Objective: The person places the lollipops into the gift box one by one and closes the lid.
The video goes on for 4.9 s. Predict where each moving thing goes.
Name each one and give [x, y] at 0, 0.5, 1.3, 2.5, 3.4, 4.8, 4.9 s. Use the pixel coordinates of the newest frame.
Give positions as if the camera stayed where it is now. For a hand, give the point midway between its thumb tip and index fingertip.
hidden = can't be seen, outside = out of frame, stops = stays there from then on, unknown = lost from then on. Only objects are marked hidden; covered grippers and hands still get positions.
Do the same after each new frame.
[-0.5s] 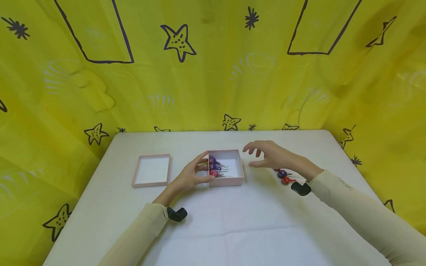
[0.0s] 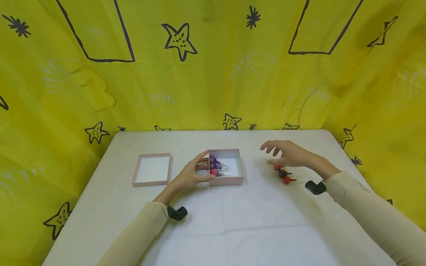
red lollipop: [277, 168] [277, 168] [277, 166] [276, 167] [273, 154] [244, 138] [242, 138]
right hand: [268, 157] [279, 163] [280, 168] [280, 168] [276, 157] [247, 141] [245, 141]

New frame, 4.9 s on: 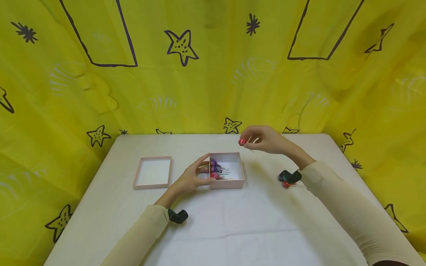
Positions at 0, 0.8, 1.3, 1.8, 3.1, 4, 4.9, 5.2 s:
red lollipop: [242, 141] [225, 155] [223, 166] [222, 171] stops
right hand: [245, 144] [228, 157] [227, 168] [225, 174] [225, 176] [229, 164] [255, 162] [264, 164]

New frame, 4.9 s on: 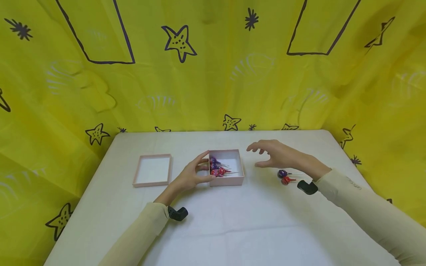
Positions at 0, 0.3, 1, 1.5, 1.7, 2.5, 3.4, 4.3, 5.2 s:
purple lollipop: [282, 174] [282, 174] [282, 174] [282, 173] [282, 173] [281, 173] [282, 170] [262, 147] [240, 144]
right hand: [255, 159] [264, 161] [280, 170] [284, 174] [284, 174] [284, 174] [284, 173] [265, 150] [243, 145]

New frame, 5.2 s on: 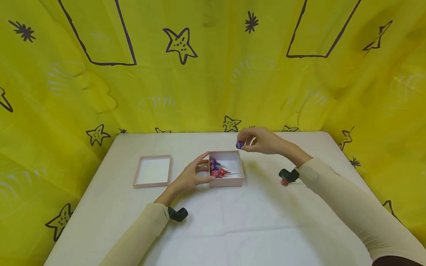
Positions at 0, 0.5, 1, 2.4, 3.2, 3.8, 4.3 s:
purple lollipop: [240, 145] [227, 148] [221, 157] [220, 165] stops
right hand: [243, 146] [230, 150] [223, 159] [223, 166] [223, 164] [236, 161] [256, 163]

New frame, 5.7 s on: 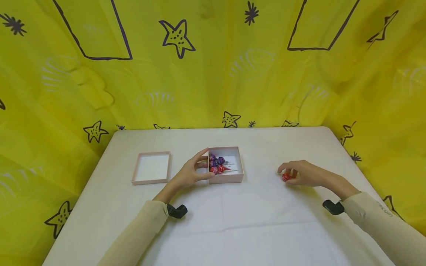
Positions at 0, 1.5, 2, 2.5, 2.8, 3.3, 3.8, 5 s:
red lollipop: [286, 177] [286, 177] [285, 176] [275, 157] [265, 146] [252, 136] [243, 137] [222, 157]
right hand: [285, 180] [288, 181] [288, 179] [278, 161] [268, 150] [255, 139] [246, 140] [224, 161]

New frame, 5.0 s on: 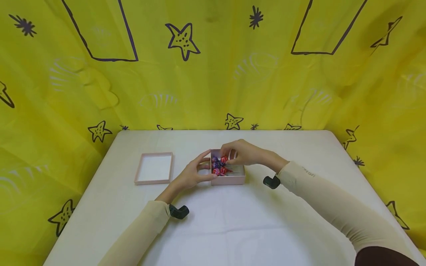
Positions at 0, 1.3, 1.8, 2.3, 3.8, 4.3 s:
left hand: [216, 163] [217, 163] [217, 163] [217, 163] [198, 147] [170, 147]
right hand: [227, 162] [224, 167] [224, 167] [224, 167] [224, 147] [200, 147]

